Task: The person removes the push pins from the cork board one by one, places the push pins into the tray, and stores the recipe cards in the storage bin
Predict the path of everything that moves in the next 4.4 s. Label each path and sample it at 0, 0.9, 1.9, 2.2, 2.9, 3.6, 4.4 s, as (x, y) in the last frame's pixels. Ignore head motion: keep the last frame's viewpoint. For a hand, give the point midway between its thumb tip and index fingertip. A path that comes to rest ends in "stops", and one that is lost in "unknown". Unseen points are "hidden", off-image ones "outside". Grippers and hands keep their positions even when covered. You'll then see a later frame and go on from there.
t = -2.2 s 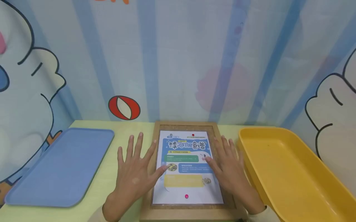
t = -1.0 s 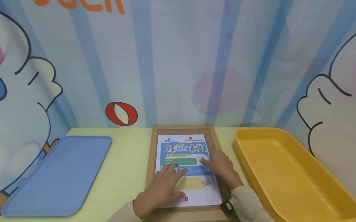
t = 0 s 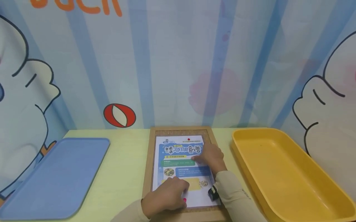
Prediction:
pink push pin: (185, 200) hidden hidden hidden hidden hidden (183, 183)
left hand: (185, 194) (185, 193) (184, 193) (184, 194) (185, 194) (186, 192) (184, 174)

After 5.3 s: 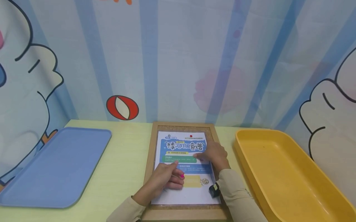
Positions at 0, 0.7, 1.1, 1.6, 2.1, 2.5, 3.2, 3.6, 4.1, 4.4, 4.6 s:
pink push pin: (182, 176) (182, 176) (181, 174) (172, 170) (162, 167) (149, 165) (128, 155) (113, 153) (92, 155) (86, 155) (84, 155)
left hand: (180, 163) (180, 163) (178, 162) (171, 159) (161, 157) (148, 155) (132, 149) (117, 146) (99, 148) (93, 149) (91, 149)
right hand: (199, 142) (205, 147) stops

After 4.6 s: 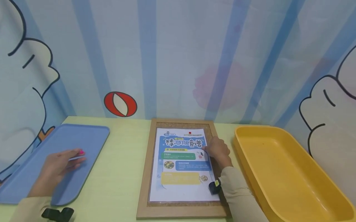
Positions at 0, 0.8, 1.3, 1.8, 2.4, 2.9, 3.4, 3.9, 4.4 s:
pink push pin: (81, 152) (76, 155) (75, 158) (76, 160) stops
left hand: (89, 147) (85, 151) (80, 153) (82, 156) (80, 153) (103, 139) (140, 134) (156, 133) (170, 130)

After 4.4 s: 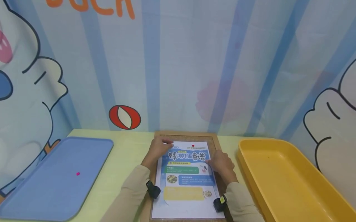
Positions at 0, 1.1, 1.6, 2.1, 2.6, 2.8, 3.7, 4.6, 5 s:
left hand: (173, 141) (186, 140) (190, 139) (191, 141) stops

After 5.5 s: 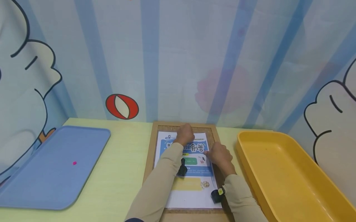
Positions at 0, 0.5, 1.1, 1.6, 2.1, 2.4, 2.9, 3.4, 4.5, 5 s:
red push pin: hidden hidden hidden hidden hidden (191, 135) (190, 134) (190, 135) (186, 136) (182, 135)
left hand: (190, 135) (192, 135) (192, 135) (191, 134) (191, 134) (190, 133) (190, 132) (189, 131) (185, 132) (181, 131)

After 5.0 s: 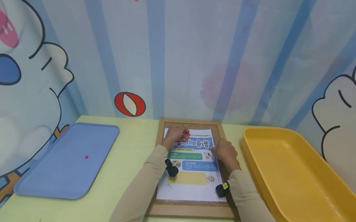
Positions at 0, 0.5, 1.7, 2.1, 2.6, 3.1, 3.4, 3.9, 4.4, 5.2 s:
red push pin: (187, 132) (178, 130) (146, 136) (134, 139) (118, 142) (104, 143) (95, 146) (80, 151) (82, 156) hidden
left hand: (187, 128) (177, 126) (148, 131) (137, 132) (121, 135) (109, 136) (101, 138) (87, 144) (89, 152) (88, 155)

